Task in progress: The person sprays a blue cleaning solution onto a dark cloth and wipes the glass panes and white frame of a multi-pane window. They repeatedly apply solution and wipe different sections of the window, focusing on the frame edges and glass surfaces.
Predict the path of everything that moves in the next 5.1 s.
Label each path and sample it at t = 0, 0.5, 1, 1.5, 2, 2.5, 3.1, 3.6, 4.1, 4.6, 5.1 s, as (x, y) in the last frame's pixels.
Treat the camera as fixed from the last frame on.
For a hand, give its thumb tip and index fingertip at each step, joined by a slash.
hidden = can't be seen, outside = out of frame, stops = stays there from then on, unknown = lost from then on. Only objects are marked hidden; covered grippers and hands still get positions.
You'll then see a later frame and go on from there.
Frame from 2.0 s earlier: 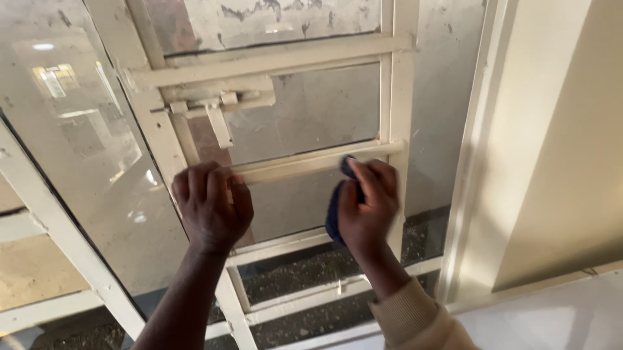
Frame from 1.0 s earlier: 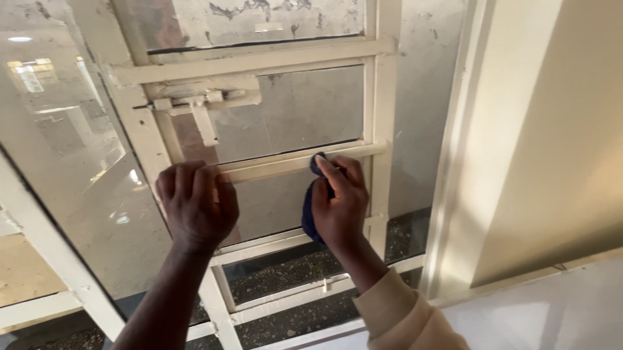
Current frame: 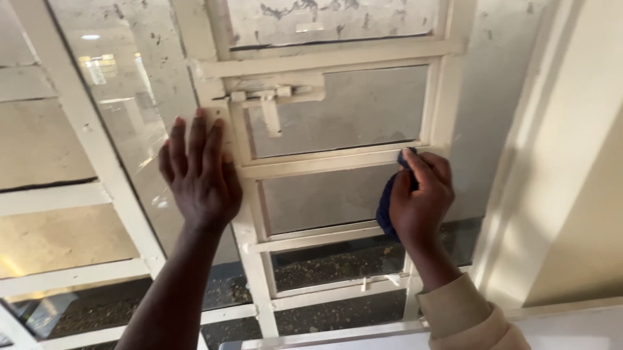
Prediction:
dark blue cloth: (388, 201) (310, 200) (273, 203) (263, 204) (280, 203) (272, 201) (261, 200) (290, 211) (272, 211) (257, 209) (296, 210)
left hand: (226, 151)/(222, 121) (223, 152)/(226, 121) (213, 150)/(219, 118) stops
right hand: (404, 167)/(402, 150) (315, 180)/(304, 164) (279, 184)/(271, 168) (273, 183)/(261, 168) (295, 173)/(287, 159) (282, 174)/(273, 159) (269, 178)/(259, 165) (298, 185)/(290, 172) (279, 189)/(273, 177) (260, 195)/(254, 181) (305, 185)/(303, 173)

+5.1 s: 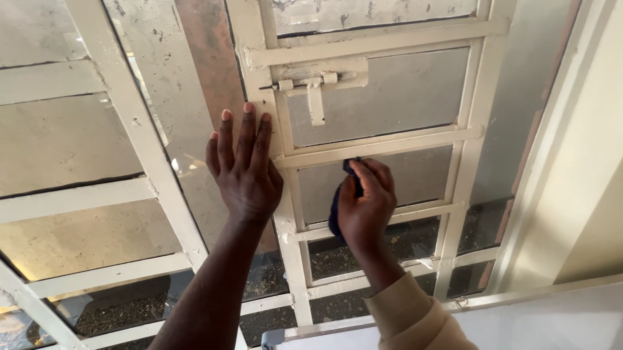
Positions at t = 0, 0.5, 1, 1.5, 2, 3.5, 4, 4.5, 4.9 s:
dark blue cloth: (340, 201) (316, 201) (390, 199) (293, 208) (288, 209) (262, 209) (278, 188) (331, 188) (310, 183)
left hand: (259, 145)/(270, 114) (259, 146)/(272, 114) (262, 145)/(273, 116) (261, 145)/(272, 116) (231, 148)/(254, 116) (255, 180)/(236, 172) (269, 167)/(266, 157) (323, 160)/(324, 151) (300, 164)/(302, 156)
right hand: (347, 176)/(347, 164) (321, 182)/(316, 170) (407, 167)/(407, 156) (298, 183)/(292, 173) (290, 192)/(282, 181) (365, 152)/(363, 153) (381, 146)/(388, 150) (381, 148)/(385, 149) (386, 150)/(390, 144)

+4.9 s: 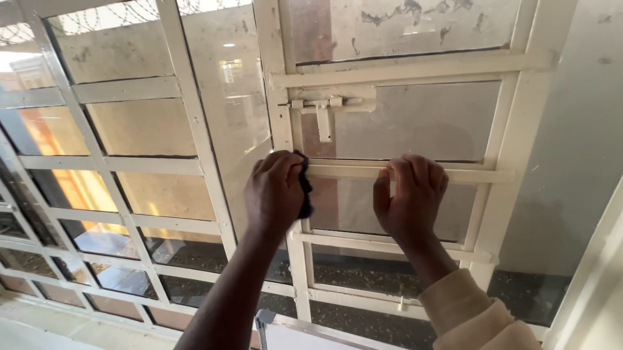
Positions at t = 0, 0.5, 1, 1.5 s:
dark blue cloth: (303, 187) (300, 186) (308, 186) (345, 191)
left hand: (298, 168)/(300, 162) (294, 168)/(299, 163) (303, 165)/(309, 165) (343, 168)/(345, 163)

